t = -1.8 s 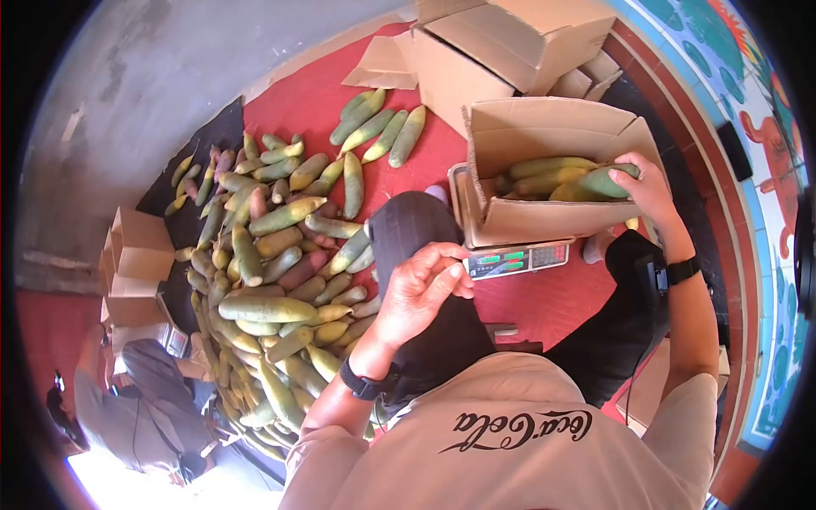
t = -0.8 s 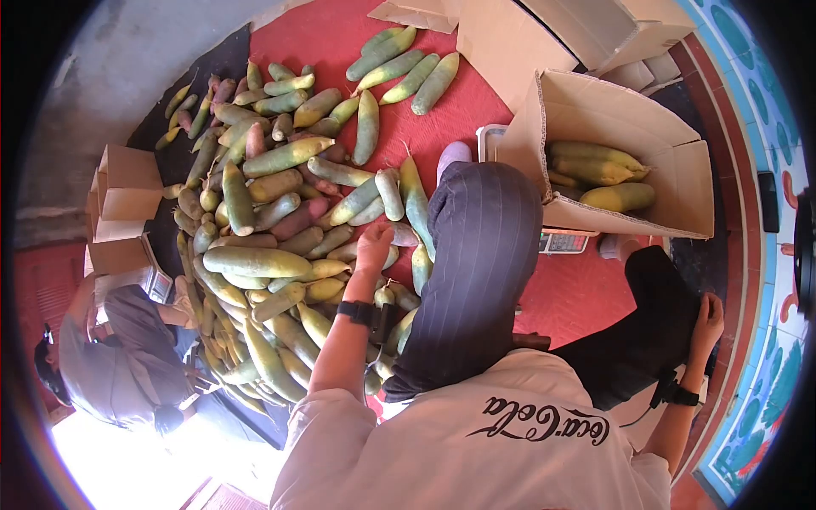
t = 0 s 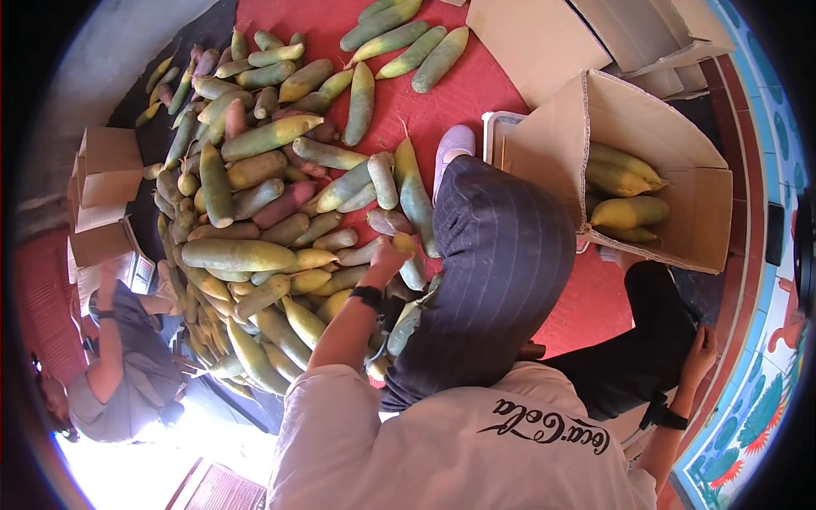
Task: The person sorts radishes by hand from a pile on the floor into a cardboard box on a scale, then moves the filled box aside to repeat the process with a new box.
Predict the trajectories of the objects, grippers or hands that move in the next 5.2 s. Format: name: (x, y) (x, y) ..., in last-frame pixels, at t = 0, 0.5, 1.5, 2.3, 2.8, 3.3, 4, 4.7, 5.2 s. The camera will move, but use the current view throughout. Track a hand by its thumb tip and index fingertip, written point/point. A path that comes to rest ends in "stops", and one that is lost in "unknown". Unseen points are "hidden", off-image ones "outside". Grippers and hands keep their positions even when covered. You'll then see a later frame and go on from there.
short yellow-tipped radish: (409, 260) (308, 173) stops
short pale green radish: (383, 180) (383, 180) (362, 181) (624, 171) (601, 191) (583, 206) stops
long green radish with yellow tip: hidden hidden hidden hidden hidden hidden hidden (335, 110) (394, 98)
large tapered blue-green radish: (416, 194) (416, 194) (416, 194) (416, 194) (416, 194) (416, 194) (416, 194) (396, 163) (386, 147)
left hand: (412, 255)/(388, 238) (304, 211)/(301, 204) (355, 185)/(335, 174) (662, 209)/(679, 174) (593, 139)/(593, 102) (404, 236)/(400, 237) (434, 258)/(428, 248) (288, 152)/(288, 152) (351, 191)/(328, 177)

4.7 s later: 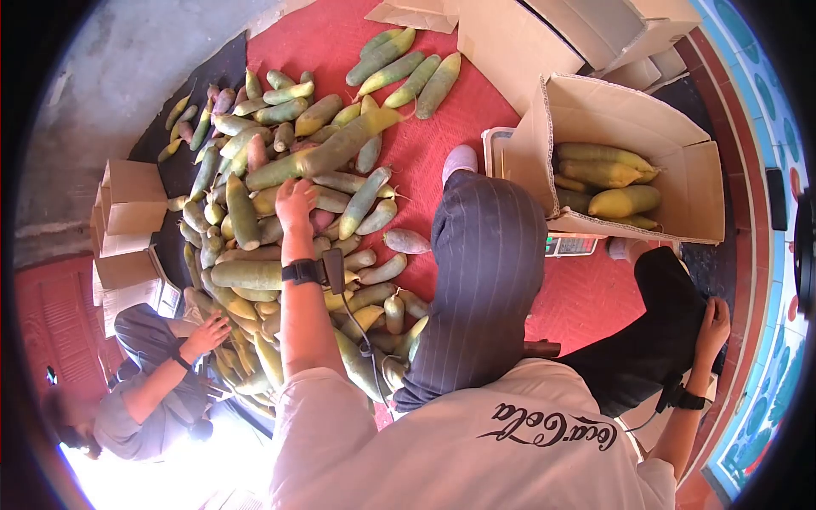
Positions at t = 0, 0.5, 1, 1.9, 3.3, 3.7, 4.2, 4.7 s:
long green radish with yellow tip: (347, 140) (401, 126) stops
grey-green radish with yellow end: (362, 203) (362, 203) (381, 208) (644, 169) hidden hidden hidden hidden
left hand: (308, 178)/(307, 179) (367, 214)/(345, 203) (385, 233)/(361, 219) (511, 184)/(482, 131) (518, 304)/(513, 272) (522, 314)/(529, 275) (521, 311)/(530, 278) (525, 305)/(538, 278)
right hand: (714, 301)/(714, 300) (714, 305)/(714, 304) (714, 302)/(713, 300) (718, 303)/(718, 303) (718, 300)/(718, 299) (710, 323)/(715, 318) (700, 335)/(712, 326) (682, 346)/(697, 335)

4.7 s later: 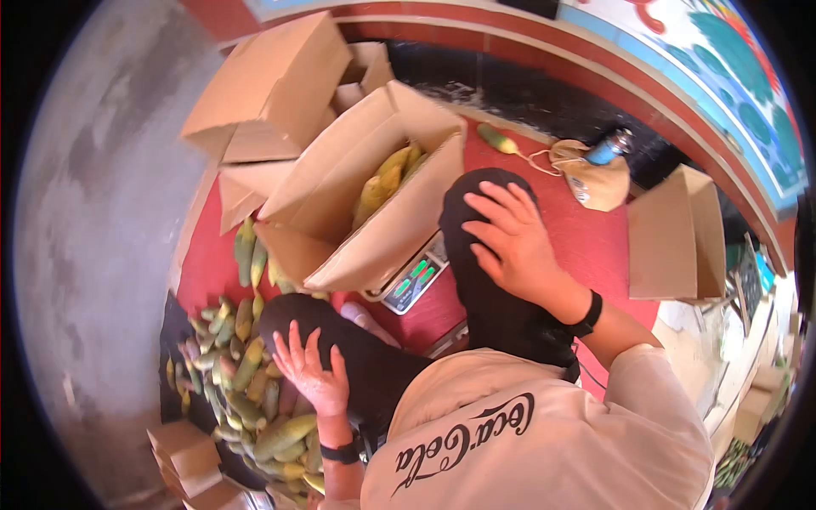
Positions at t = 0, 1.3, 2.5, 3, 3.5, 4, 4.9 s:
stubby yellow-brown radish: hidden hidden hidden (275, 392) (246, 277) (324, 241) (316, 239)
left hand: (333, 348)/(317, 331) (378, 393)/(365, 389) (348, 415)/(342, 410) (254, 419)/(263, 418) (197, 304)/(211, 301) (311, 233)/(317, 237) (241, 380)/(253, 376)
right hand: (486, 247)/(477, 228) (475, 221)/(464, 208) (477, 219)/(468, 205) (482, 225)/(470, 214) (495, 224)/(485, 213) (513, 228)/(506, 213) (505, 223)/(492, 210)

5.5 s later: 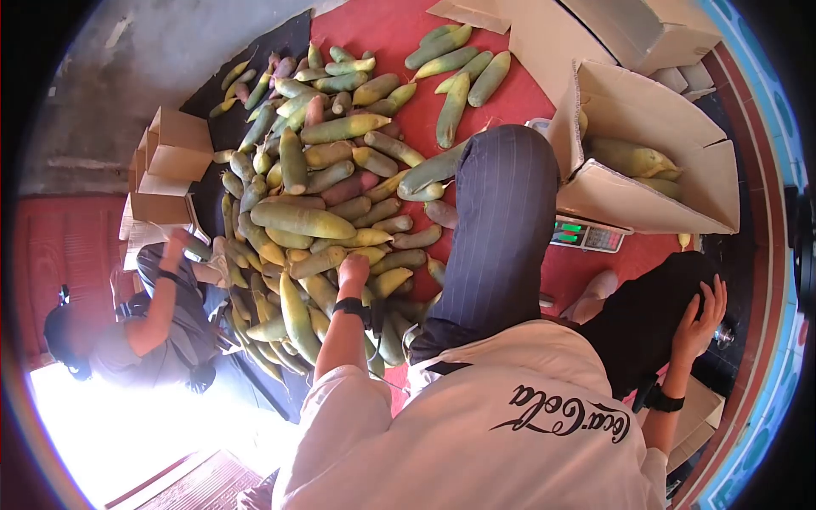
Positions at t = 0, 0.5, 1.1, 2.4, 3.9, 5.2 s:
olive green radish: hidden hidden (335, 256) (614, 149) stops
long pale green radish: hidden (369, 313) (388, 321) stops
left hand: (364, 261)/(363, 261) (311, 272)/(300, 259) (335, 260)/(318, 260) (616, 134)/(615, 111) (561, 145)/(552, 132) unknown
right hand: (701, 297)/(705, 283) (701, 295)/(705, 281) (702, 304)/(708, 291) (712, 325)/(719, 316) (708, 320)/(716, 310) (704, 336)/(713, 325)

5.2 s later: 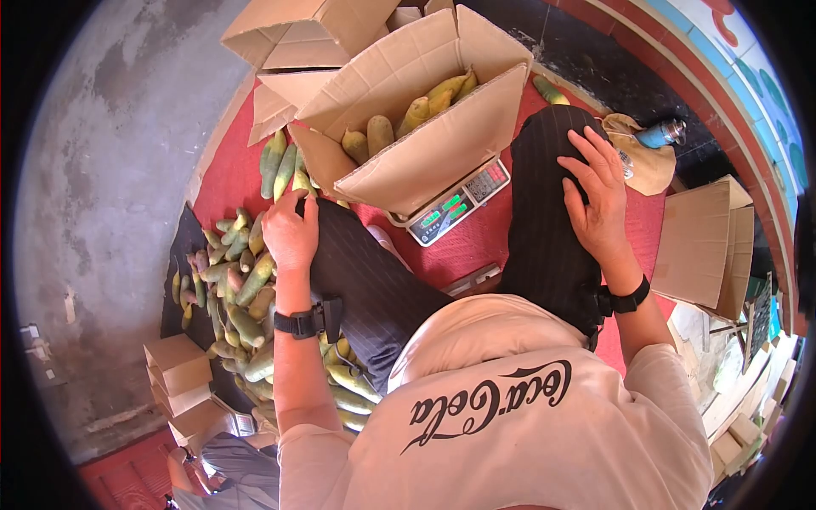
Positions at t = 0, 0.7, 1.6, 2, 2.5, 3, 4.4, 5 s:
open cardboard box of radishes: (411, 115) (411, 115) (428, 103) (504, 72) (657, 198) (656, 296) hidden hidden
large yellow-green radish: (461, 99) (461, 99) hidden hidden (644, 229) (647, 321) hidden hidden
stubby yellow-brown radish: (356, 145) (356, 145) (363, 140) (416, 75) (609, 139) (642, 251) hidden hidden
olive green radish: (380, 135) (380, 135) (389, 135) (450, 79) (613, 165) (635, 268) hidden hidden
right hand: (574, 181)/(567, 162) (556, 124)/(560, 101) (517, 61)/(511, 56) (602, 69)/(603, 71) (696, 279)/(696, 290) (681, 366)/(681, 371) (535, 117)/(531, 110) (604, 145)/(610, 133)

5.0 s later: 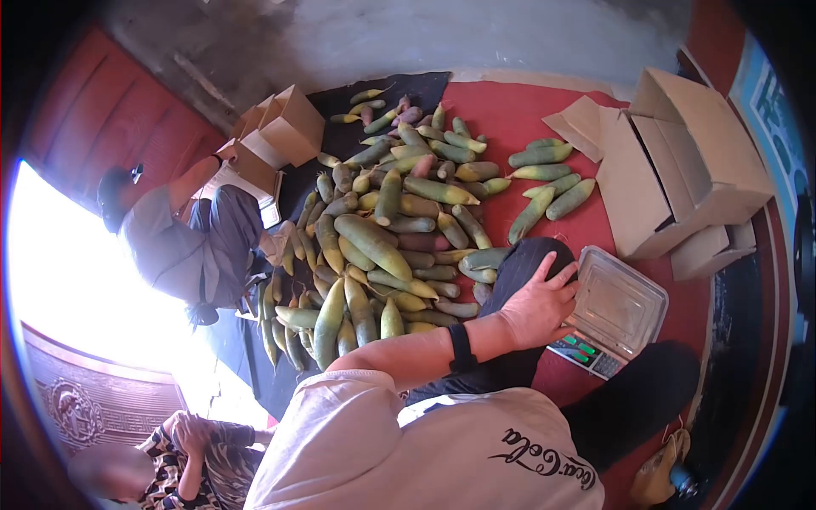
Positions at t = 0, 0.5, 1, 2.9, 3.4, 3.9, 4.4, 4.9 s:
empty cardboard box: outside outside outside hidden hidden (747, 312) (730, 226) (688, 276)
right hand: (670, 446)/(678, 444) outside outside unknown

